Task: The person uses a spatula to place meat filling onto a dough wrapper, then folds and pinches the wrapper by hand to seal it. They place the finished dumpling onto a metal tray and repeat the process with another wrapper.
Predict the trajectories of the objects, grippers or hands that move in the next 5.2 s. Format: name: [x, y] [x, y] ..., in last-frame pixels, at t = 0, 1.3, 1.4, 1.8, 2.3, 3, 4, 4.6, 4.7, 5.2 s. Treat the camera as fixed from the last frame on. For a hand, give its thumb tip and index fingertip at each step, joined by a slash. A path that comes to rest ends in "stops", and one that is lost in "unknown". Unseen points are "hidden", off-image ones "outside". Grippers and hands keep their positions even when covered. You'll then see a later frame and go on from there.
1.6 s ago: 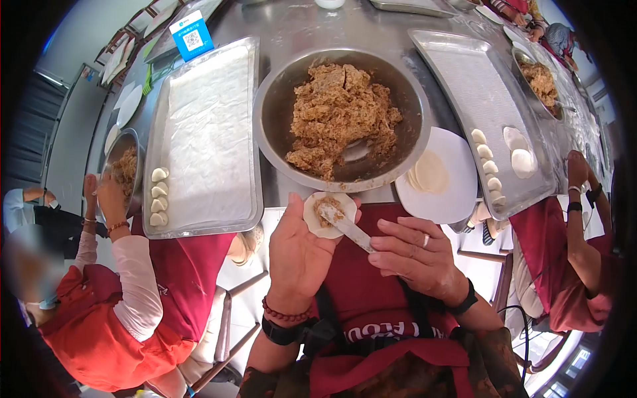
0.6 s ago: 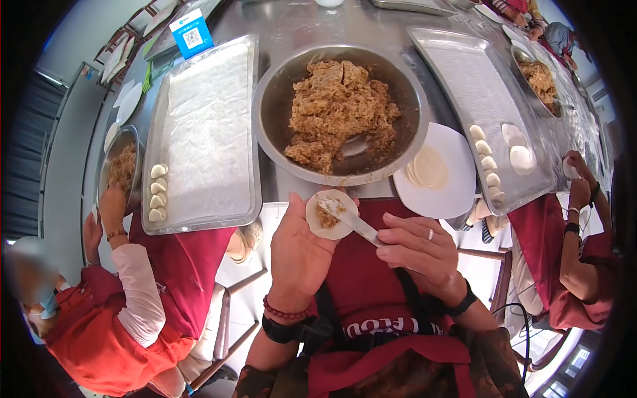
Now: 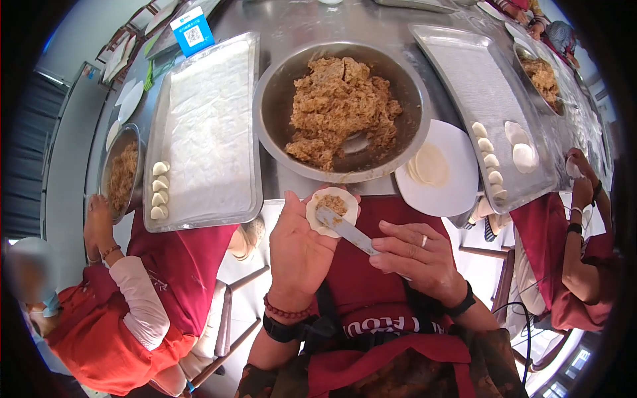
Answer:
metal spatula: [361, 241] [412, 138] [399, 131] [390, 131] stops
round dough dumpling wrapper: [332, 211] [342, 219] [345, 219] [358, 221] [372, 223] [381, 229] [388, 222] [388, 228] stops
left hand: [284, 194]/[330, 187] [288, 204]/[342, 196] [292, 204]/[345, 197] [306, 202]/[360, 196] [319, 201]/[371, 197] [397, 230]/[398, 207] [392, 228]/[384, 196] [395, 233]/[391, 203] [397, 235]/[391, 205] [387, 231]/[388, 203]
right hand: [384, 263]/[378, 259] [437, 155]/[428, 140] [415, 142]/[406, 131] [394, 147]/[395, 121] [393, 247]/[393, 230] [396, 224]/[395, 211] [408, 215]/[393, 205] [408, 223]/[403, 216] [405, 223]/[399, 217] [407, 225]/[400, 222]

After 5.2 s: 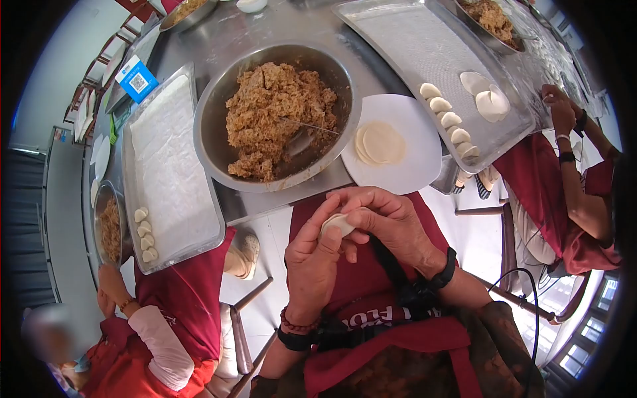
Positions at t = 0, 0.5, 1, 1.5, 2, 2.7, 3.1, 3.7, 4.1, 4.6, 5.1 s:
round dough dumpling wrapper: [338, 225] [345, 233] [343, 230] [332, 241] [333, 231] [345, 225] [337, 226] [340, 228] [345, 231] hidden hidden
left hand: [333, 228]/[334, 198] [327, 222]/[346, 203] [297, 214]/[349, 208] [301, 211]/[353, 212] [311, 214]/[346, 212] [323, 214]/[355, 212] [316, 214]/[351, 210] [316, 216]/[352, 212] [302, 212]/[350, 207] [306, 211]/[354, 204] [307, 207]/[360, 199]
right hand: [353, 217]/[347, 215] [349, 230]/[340, 219] [351, 231]/[347, 225] [345, 236]/[341, 228] [343, 229]/[340, 220] [342, 235]/[339, 218] [348, 229]/[344, 224] [349, 234]/[339, 224] [345, 237]/[335, 230] [346, 237]/[337, 228] [356, 231]/[343, 220]

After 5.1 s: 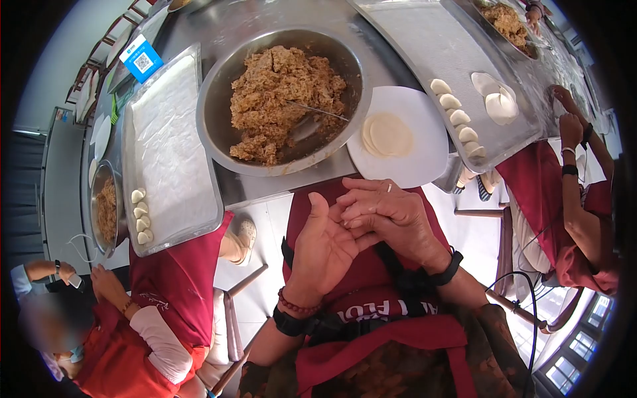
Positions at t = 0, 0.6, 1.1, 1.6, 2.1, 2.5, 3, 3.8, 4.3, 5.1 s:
round dough dumpling wrapper: hidden [354, 219] [363, 213] [363, 213] [361, 215] [365, 210] [399, 202] [431, 73] stops
left hand: [309, 194]/[364, 190] [340, 207]/[361, 196] [347, 207]/[368, 194] [338, 206]/[362, 187] [334, 211]/[358, 186] [337, 203]/[363, 185] [357, 170]/[401, 170] [398, 191]/[417, 198] [395, 189]/[414, 194] [365, 195]/[385, 194]
right hand: [358, 223]/[347, 210] [360, 219]/[351, 208] [363, 218]/[355, 200] [366, 224]/[360, 187] [369, 227]/[362, 188] [371, 217]/[368, 201] [412, 198]/[409, 190] [428, 66]/[424, 66] [429, 68]/[422, 63] [392, 154]/[393, 146]

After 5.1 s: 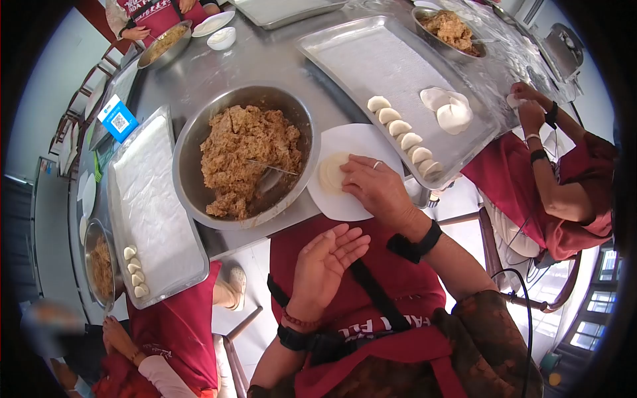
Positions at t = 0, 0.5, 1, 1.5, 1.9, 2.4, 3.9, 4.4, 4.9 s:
metal spatula: [272, 167] [272, 167] [272, 168] [275, 172] [254, 198] [272, 180] [275, 200] [275, 262] [287, 257]
round dough dumpling wrapper: [336, 172] [336, 212] [282, 251] [263, 256] [248, 248] [260, 247] hidden [259, 248] [261, 249]
left hand: [328, 232]/[348, 228] [304, 214]/[339, 207] [269, 244]/[283, 231] [246, 250]/[261, 235] [218, 244]/[237, 226] [229, 241]/[250, 223] unknown
right hand: [349, 189]/[349, 182] [352, 204]/[347, 201] [292, 183]/[286, 158] [279, 176]/[272, 168] [261, 203]/[253, 197] [274, 185]/[265, 176] [297, 188]/[288, 190] [301, 279]/[287, 272] [316, 283]/[305, 268]

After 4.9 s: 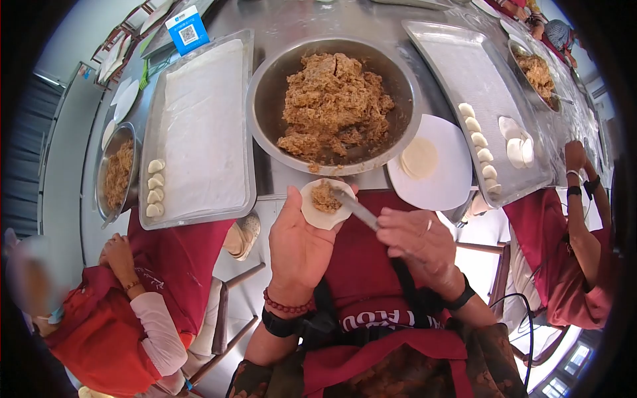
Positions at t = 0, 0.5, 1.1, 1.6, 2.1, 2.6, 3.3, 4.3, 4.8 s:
metal spatula: [368, 219] [367, 227] [375, 241] [379, 214] [346, 206] [395, 139] [389, 126] stops
round dough dumpling wrapper: [327, 203] [333, 208] [330, 206] [336, 209] [325, 210] [338, 206] [361, 210] [384, 218] [376, 218]
left hand: [286, 188]/[325, 176] [292, 193]/[330, 182] [287, 190]/[327, 182] [295, 193]/[336, 182] [287, 193]/[324, 180] [298, 190]/[336, 183] [316, 187]/[365, 186] [353, 203]/[379, 194] [393, 224]/[386, 195]
right hand: [384, 256]/[383, 236] [382, 258]/[379, 240] [392, 270]/[388, 253] [392, 242]/[389, 223] [369, 233]/[358, 219] [406, 154]/[398, 140] [413, 193]/[420, 166] [398, 235]/[401, 223] [391, 219]/[392, 209]

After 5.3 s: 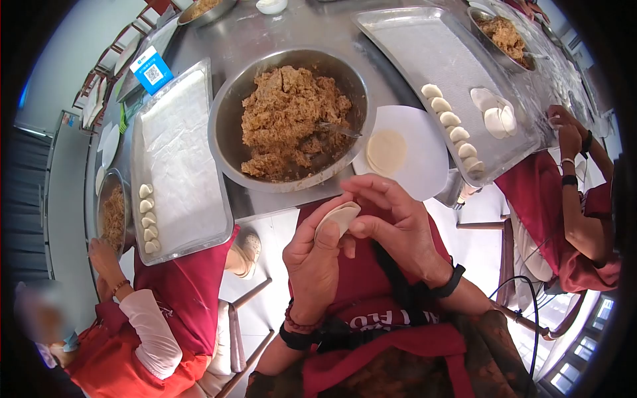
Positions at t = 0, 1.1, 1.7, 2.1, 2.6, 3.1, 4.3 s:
round dough dumpling wrapper: [337, 220] [352, 225] [355, 234] [363, 227] [363, 243] [352, 242] [360, 242]
left hand: [330, 224]/[338, 198] [357, 229]/[351, 196] [364, 234]/[353, 195] [358, 230]/[359, 200] [345, 220]/[372, 205] [316, 214]/[369, 220] [321, 209]/[373, 218]
right hand: [356, 214]/[354, 183] [371, 222]/[364, 214] [375, 221]/[363, 216] [370, 227]/[362, 215] [372, 238]/[363, 232] [367, 242]/[364, 232] [359, 243]/[356, 232]

